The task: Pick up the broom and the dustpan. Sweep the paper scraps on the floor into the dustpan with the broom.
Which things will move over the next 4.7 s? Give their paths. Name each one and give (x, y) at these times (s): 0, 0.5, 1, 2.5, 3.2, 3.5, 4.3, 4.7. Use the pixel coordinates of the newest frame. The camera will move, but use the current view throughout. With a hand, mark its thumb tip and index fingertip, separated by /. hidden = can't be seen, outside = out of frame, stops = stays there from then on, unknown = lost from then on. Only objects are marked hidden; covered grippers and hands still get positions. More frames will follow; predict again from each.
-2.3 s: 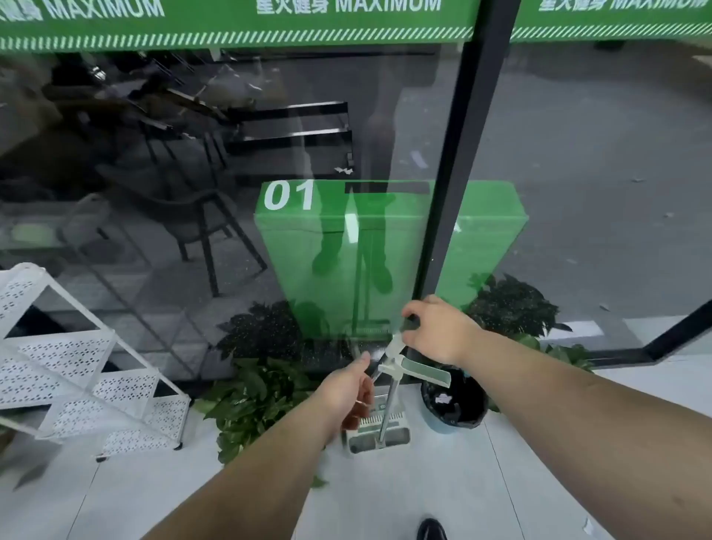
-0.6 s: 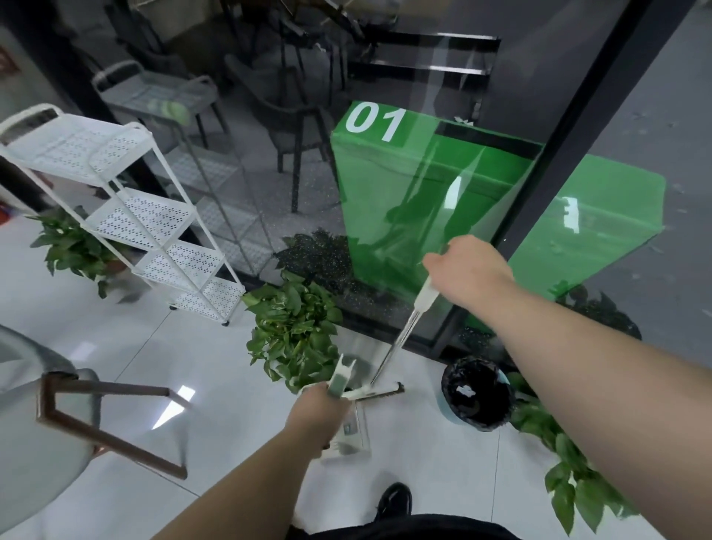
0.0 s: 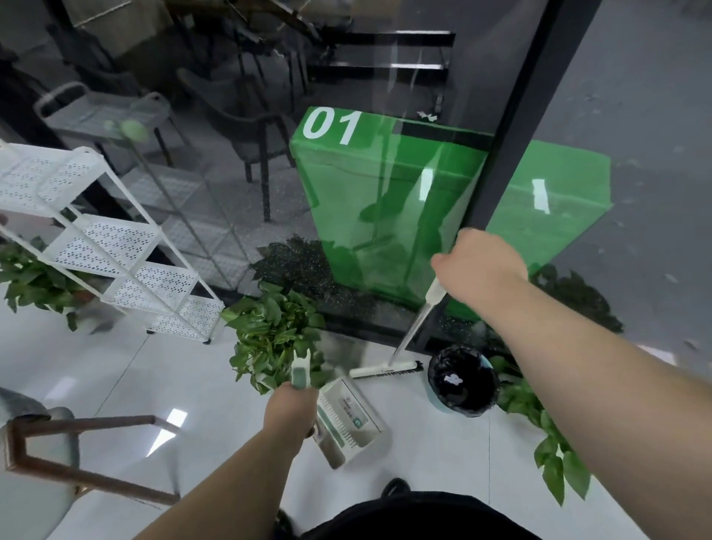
long-handled broom with green grip: (412, 332) (422, 379) (421, 406) outside outside outside outside outside
white and green long-handled dustpan: (343, 420) (354, 420) (351, 429) outside outside outside outside outside
left hand: (307, 397)/(313, 399) (326, 388)/(326, 399) (326, 394)/(324, 404) outside outside outside outside outside
right hand: (445, 254)/(456, 267) (478, 366)/(478, 363) (495, 441)/(495, 445) outside unknown

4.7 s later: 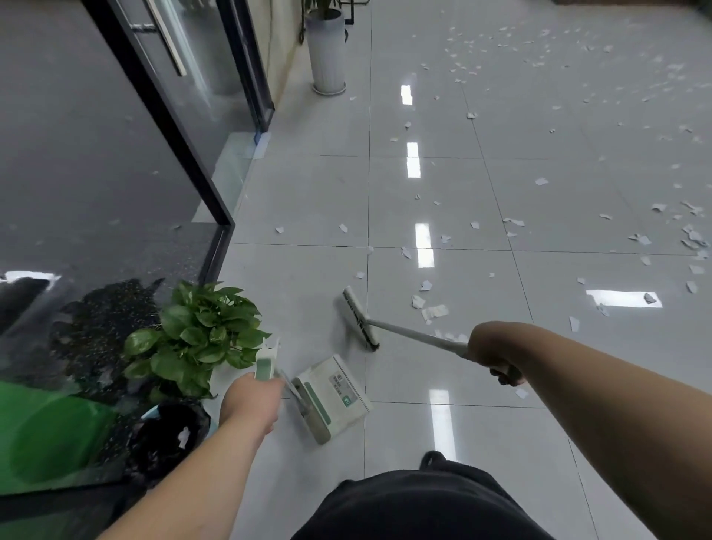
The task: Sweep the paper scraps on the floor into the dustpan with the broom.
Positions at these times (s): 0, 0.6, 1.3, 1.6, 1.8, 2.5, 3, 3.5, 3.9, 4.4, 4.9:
long-handled broom with green grip: (406, 332) (369, 279) (486, 209) (476, 183) (427, 166) (294, 156) (352, 159) (392, 144) (339, 116) (340, 100) (441, 103)
white and green long-handled dustpan: (326, 397) (319, 356) (389, 246) (398, 221) (380, 210) (269, 192) (276, 182) (316, 168) (317, 154) (310, 123) (358, 115)
left hand: (273, 384)/(274, 391) (272, 332)/(270, 343) (350, 220)/(346, 232) (344, 200)/(341, 210) (330, 191)/(327, 201) (237, 180)/(237, 183) (261, 166)/(259, 173) (281, 153)/(277, 159) (278, 140)/(277, 146) (283, 117)/(284, 121) (338, 98)/(334, 97)
right hand: (464, 351)/(485, 362) (405, 295)/(420, 305) (528, 225)/(531, 229) (500, 198)/(507, 210) (461, 183)/(466, 190) (319, 164)/(325, 170) (394, 160)/(395, 164) (416, 155)/(422, 155) (368, 131)/(375, 136) (361, 109)/(367, 117) (455, 116)/(460, 122)

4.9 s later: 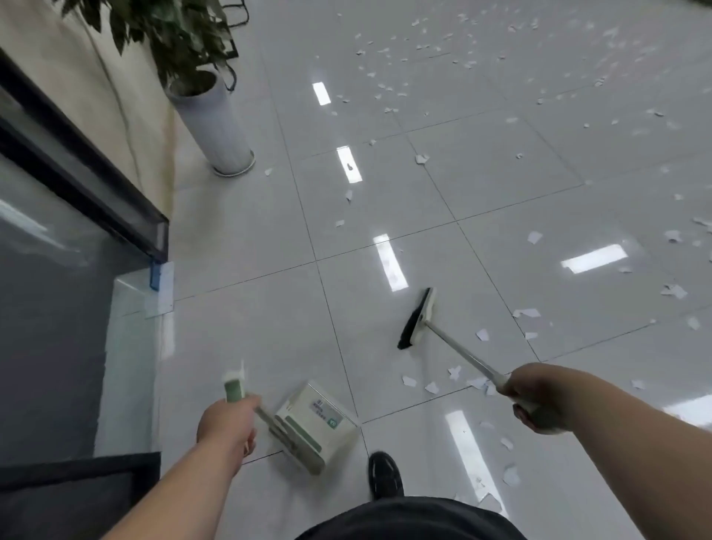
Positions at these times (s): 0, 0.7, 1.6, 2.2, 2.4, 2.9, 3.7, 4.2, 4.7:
long-handled broom with green grip: (454, 345) (399, 309) (255, 218) (357, 156) (401, 146) (449, 104) (327, 89) (392, 70) (332, 52)
white and green long-handled dustpan: (309, 426) (344, 347) (199, 273) (300, 189) (328, 175) (354, 148) (291, 123) (293, 106) (316, 90)
left hand: (258, 400)/(252, 409) (273, 324)/(269, 331) (169, 261)/(169, 271) (262, 179)/(260, 185) (292, 162)/(289, 166) (315, 133)/(312, 137) (268, 112)/(266, 116) (274, 94)/(274, 99) (285, 85)/(283, 87)
right hand: (502, 399)/(510, 399) (445, 357)/(453, 361) (292, 238)/(302, 241) (384, 166)/(397, 170) (433, 154)/(442, 155) (468, 128)/(467, 122) (352, 94)/(360, 98) (403, 88)/(406, 87) (356, 65)/(361, 72)

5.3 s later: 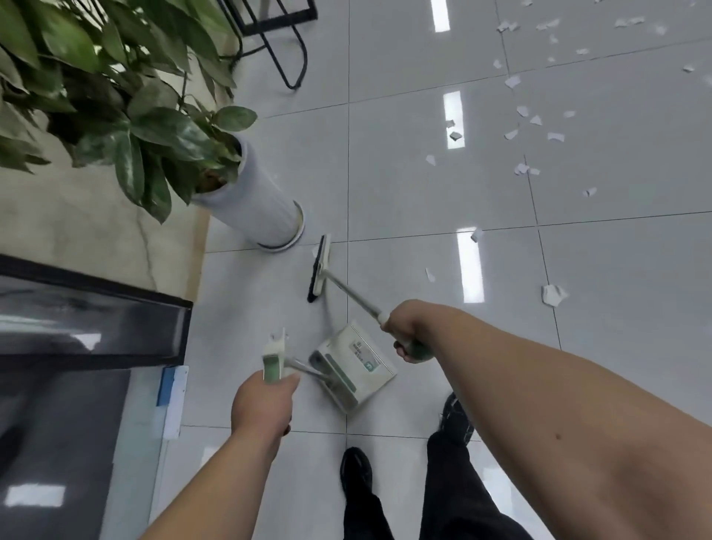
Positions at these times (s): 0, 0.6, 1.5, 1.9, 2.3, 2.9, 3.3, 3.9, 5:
long-handled broom with green grip: (352, 294) (587, 321) (604, 418) outside outside outside outside outside (375, 521)
white and green long-handled dustpan: (348, 369) (438, 353) (438, 403) (333, 505) (382, 498) (553, 512) (532, 474) (376, 412) (324, 360)
left hand: (291, 377)/(286, 388) (382, 320)/(378, 324) (376, 357)/(373, 359) (301, 456)/(304, 457) (335, 460)/(337, 462) (479, 438)/(479, 442) (480, 395)/(480, 399) (369, 361)/(374, 363) (304, 313)/(305, 314)
right hand: (383, 335)/(392, 342) (652, 380)/(680, 406) (694, 521)/outside outside outside outside outside outside (365, 536)/outside

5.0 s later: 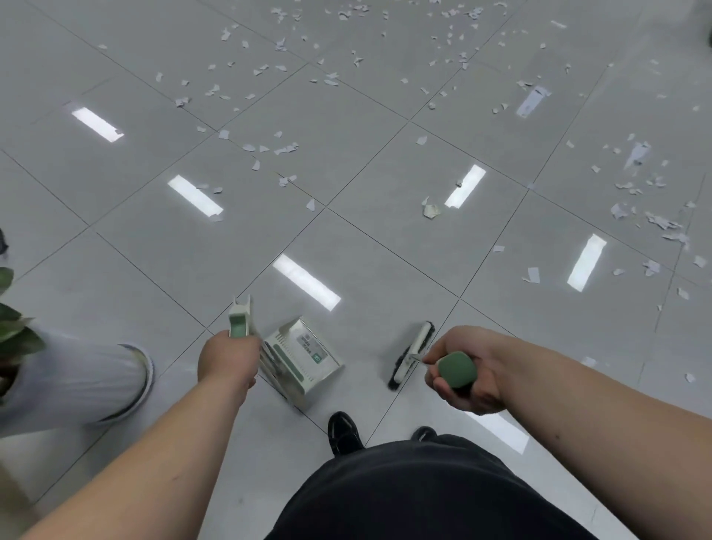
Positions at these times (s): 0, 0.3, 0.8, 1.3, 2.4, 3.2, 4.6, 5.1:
long-handled broom with green grip: (423, 359) (387, 338) (350, 329) (389, 341) (271, 306) (238, 129) (137, 62) (12, 101)
white and green long-handled dustpan: (298, 360) (271, 352) (247, 351) (287, 437) (225, 476) (202, 241) (93, 179) (54, 170)
left hand: (250, 345)/(251, 345) (199, 374)/(196, 372) (182, 438)/(178, 437) (239, 530)/(234, 527) outside (161, 294)/(157, 294) (56, 204)/(57, 205) (16, 208)/(24, 214)
right hand: (427, 373)/(430, 374) (409, 390)/(409, 390) (409, 352)/(412, 350) (452, 327)/(446, 327) (321, 283)/(324, 283) (280, 135)/(283, 135) (169, 62)/(173, 63) (61, 86)/(70, 96)

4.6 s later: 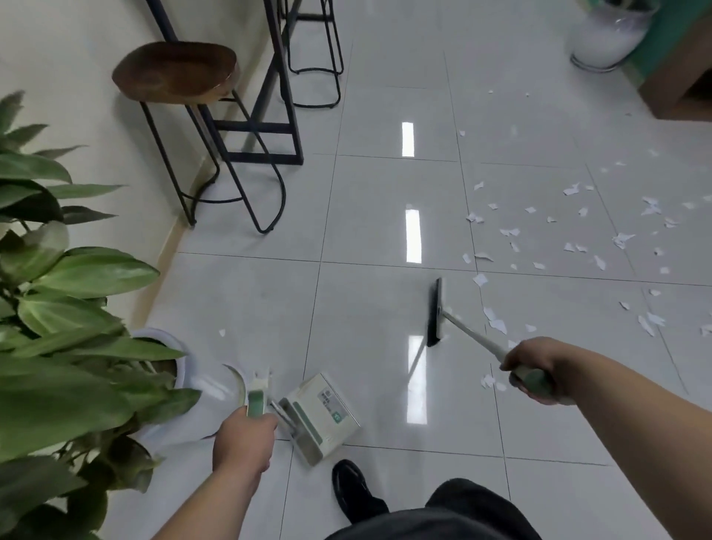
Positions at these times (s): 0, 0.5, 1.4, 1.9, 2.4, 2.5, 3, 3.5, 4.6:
long-handled broom with green grip: (473, 334) (335, 290) (360, 250) (494, 216) (507, 197) (503, 202) (551, 272) (511, 269) (598, 153)
white and green long-handled dustpan: (315, 418) (301, 369) (326, 292) (408, 242) (431, 211) (428, 211) (412, 213) (427, 206) (500, 179)
left hand: (264, 427)/(263, 428) (236, 404)/(237, 406) (275, 315)/(276, 313) (361, 231)/(363, 232) (382, 191)/(385, 189) (389, 186)/(391, 184) (403, 188)/(403, 187) (404, 178)/(406, 174) (456, 141)/(458, 139)
right hand: (507, 374)/(510, 376) (382, 317)/(380, 319) (401, 266)/(396, 269) (539, 248)/(533, 254) (528, 237)/(526, 241) (519, 240)/(517, 247) (524, 310)/(525, 313) (486, 275)/(488, 274) (592, 174)/(594, 173)

